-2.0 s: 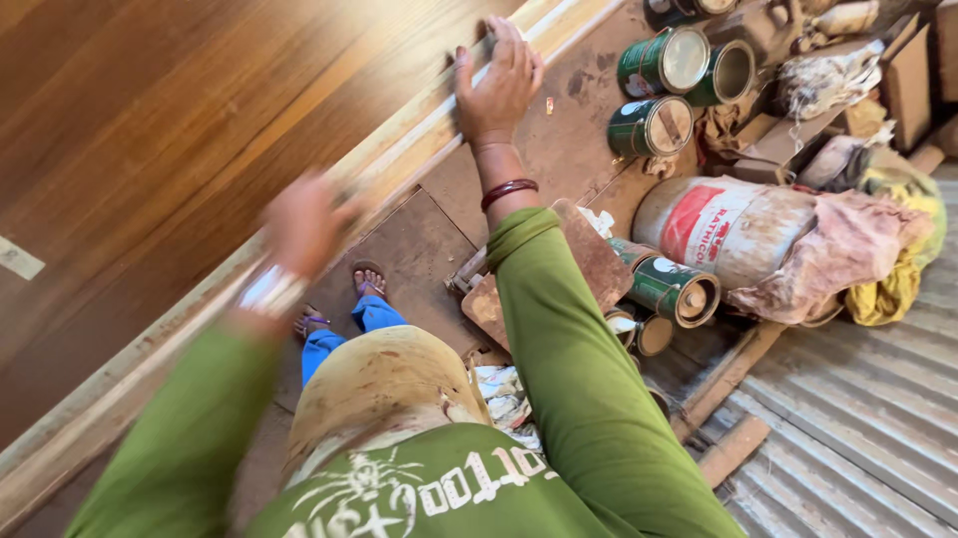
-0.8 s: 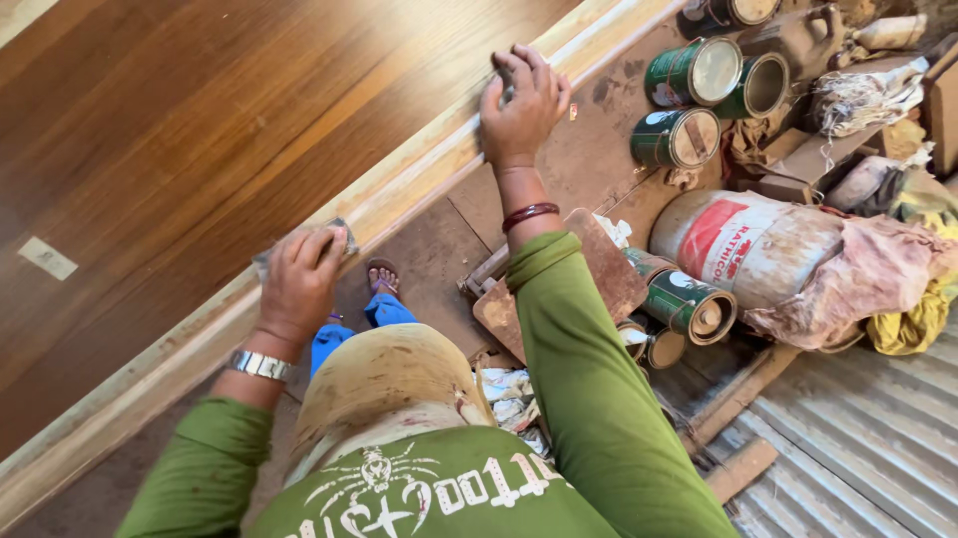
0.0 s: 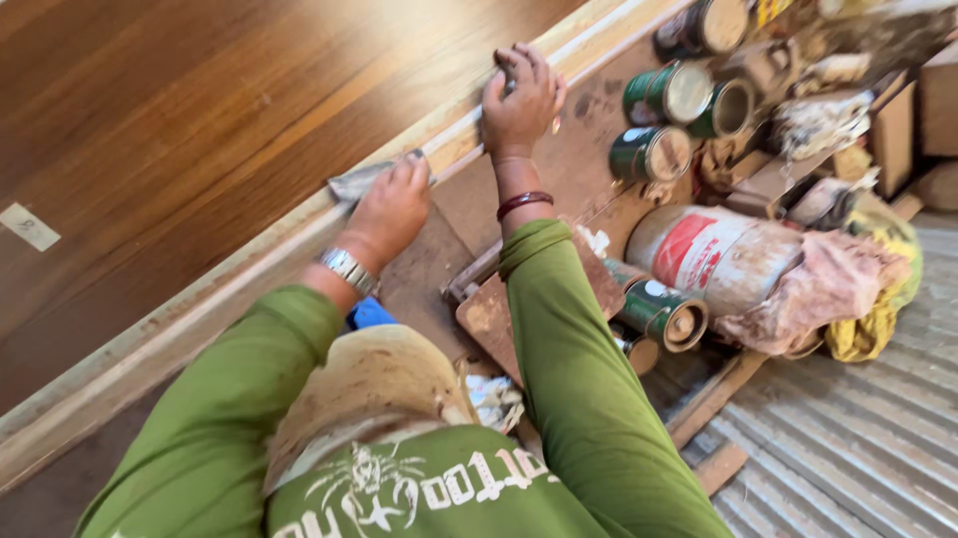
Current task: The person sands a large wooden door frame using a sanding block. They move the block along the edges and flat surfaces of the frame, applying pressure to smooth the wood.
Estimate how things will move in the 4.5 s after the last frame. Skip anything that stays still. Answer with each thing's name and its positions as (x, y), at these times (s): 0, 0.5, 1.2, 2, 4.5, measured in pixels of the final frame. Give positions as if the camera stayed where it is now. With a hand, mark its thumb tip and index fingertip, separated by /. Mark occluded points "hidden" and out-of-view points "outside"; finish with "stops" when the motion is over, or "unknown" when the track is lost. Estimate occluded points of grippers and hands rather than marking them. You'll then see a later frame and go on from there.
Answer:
small grey sanding block: (371, 178) (352, 191) (238, 323) (87, 380) outside
left hand: (408, 202)/(410, 176) (401, 211)/(408, 192) (226, 343)/(241, 318) outside unknown
right hand: (500, 78)/(501, 58) (504, 80)/(507, 60) (509, 68)/(506, 48) (92, 383)/(75, 366) outside

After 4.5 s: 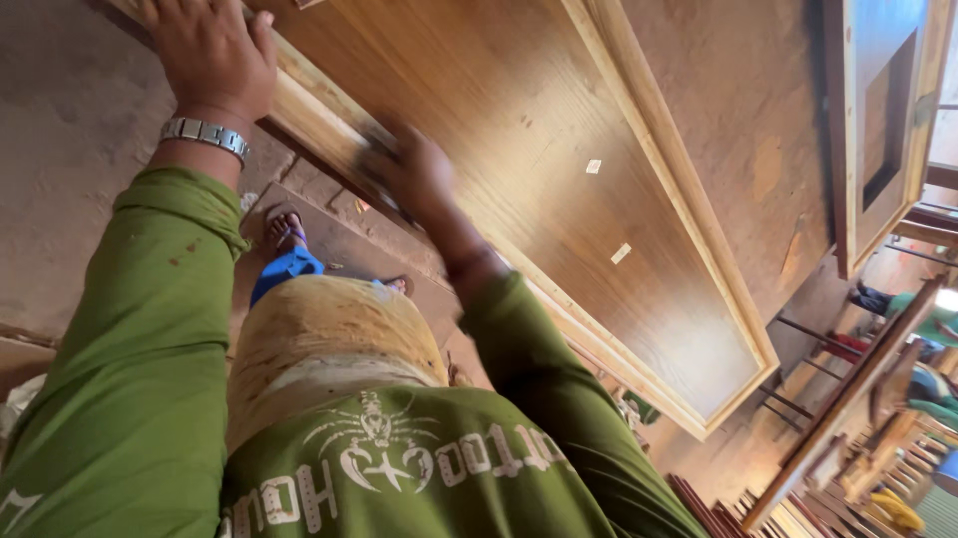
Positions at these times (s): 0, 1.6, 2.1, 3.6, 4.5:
small grey sanding block: (380, 161) (554, 307) (518, 282) (230, 54) (416, 198)
right hand: (375, 170)/(391, 139) (555, 300)/(550, 290) (531, 278)/(531, 268) (266, 71)/(271, 62) (420, 192)/(420, 177)

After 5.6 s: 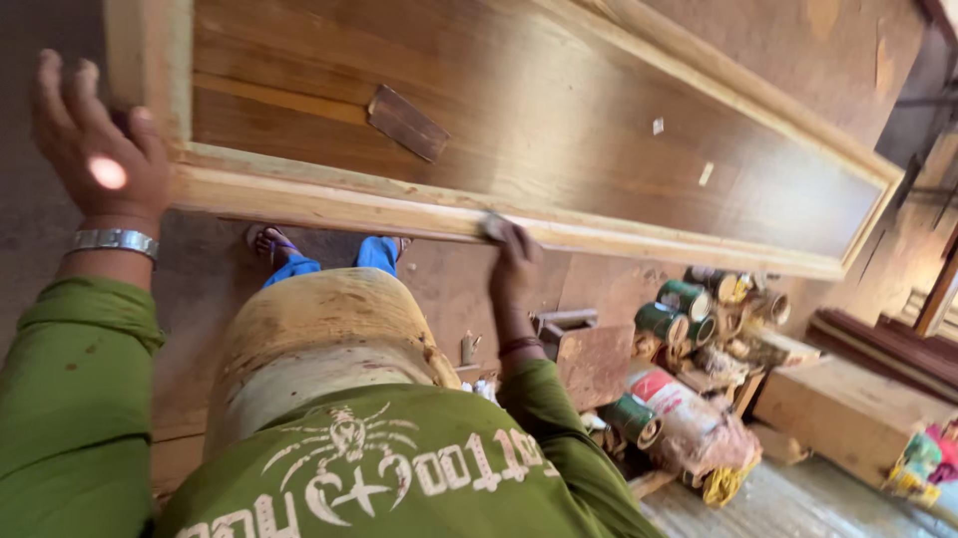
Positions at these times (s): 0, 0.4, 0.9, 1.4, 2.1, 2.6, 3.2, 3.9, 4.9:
small grey sanding block: (495, 229) (292, 199) (455, 216) (409, 205) (426, 209) (450, 220) (361, 207) (163, 176) (71, 67)
left hand: (131, 127)/(86, 75) (133, 125)/(90, 76) (135, 132)/(95, 87) (130, 131)/(77, 79) (122, 127)/(66, 74) (111, 129)/(74, 92) (65, 112)/(39, 86) outside (74, 76)/(47, 47)
right hand: (489, 221)/(489, 208) (332, 221)/(319, 202) (453, 225)/(468, 211) (383, 208)/(407, 195) (401, 218)/(418, 202) (432, 224)/(444, 209) (340, 211)/(361, 187) (192, 188)/(212, 166) (368, 161)/(379, 148)

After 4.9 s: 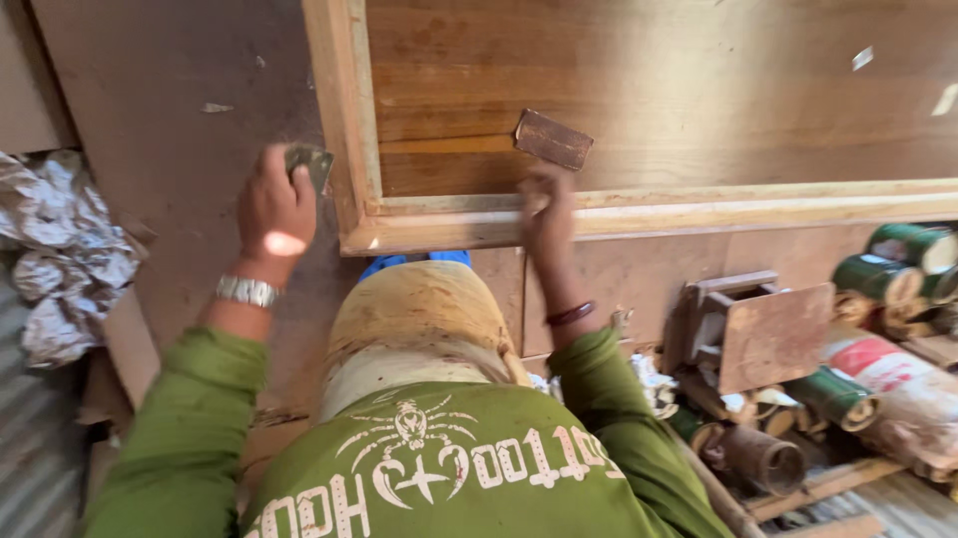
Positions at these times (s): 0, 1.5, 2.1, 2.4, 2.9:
small grey sanding block: (310, 166) (348, 150) (318, 112) (306, 164) hidden
reddish-brown sandpaper piece: (552, 140) (552, 140) (552, 140) (521, 149) (373, 251)
left hand: (312, 172)/(295, 156) (342, 208)/(355, 211) (335, 127)/(322, 122) (338, 178)/(317, 160) (370, 221)/(366, 213)
right hand: (519, 184)/(528, 171) (564, 186)/(574, 175) (550, 176)/(582, 159) (504, 154)/(527, 131) (390, 228)/(390, 225)

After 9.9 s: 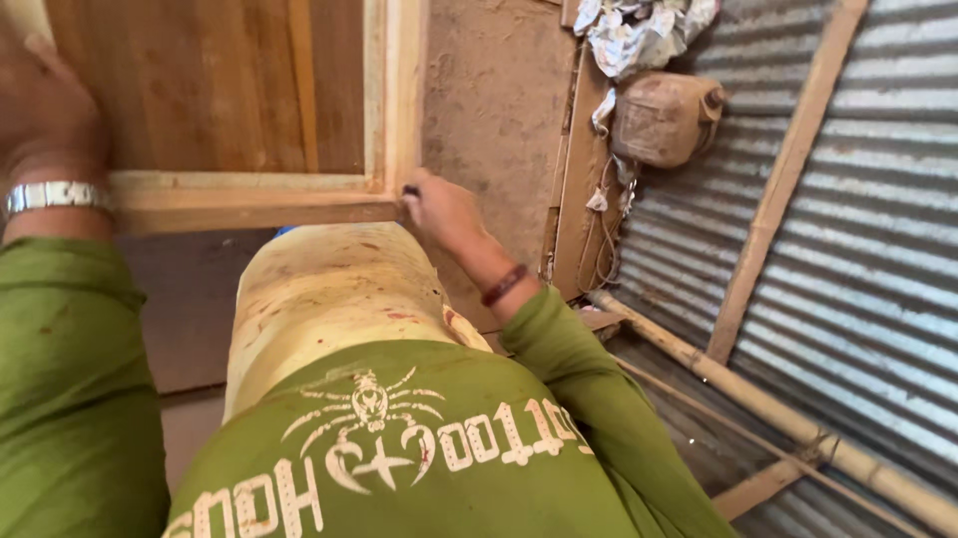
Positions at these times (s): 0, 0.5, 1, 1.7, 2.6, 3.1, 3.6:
reddish-brown sandpaper piece: (410, 193) (410, 207) (406, 170) (411, 207) (425, 127) (420, 162) (414, 196)
left hand: (32, 52)/(12, 38) (35, 49)/(46, 55) (36, 53)/(53, 59) (39, 47)/(43, 58) (66, 73)/(67, 67) (57, 75)/(3, 12) unknown
right hand: (398, 203)/(405, 199) (401, 192)/(415, 190) (397, 185)/(414, 187) (401, 201)/(414, 199) (419, 147)/(431, 147) (427, 78)/(438, 83) (407, 186)/(424, 185)

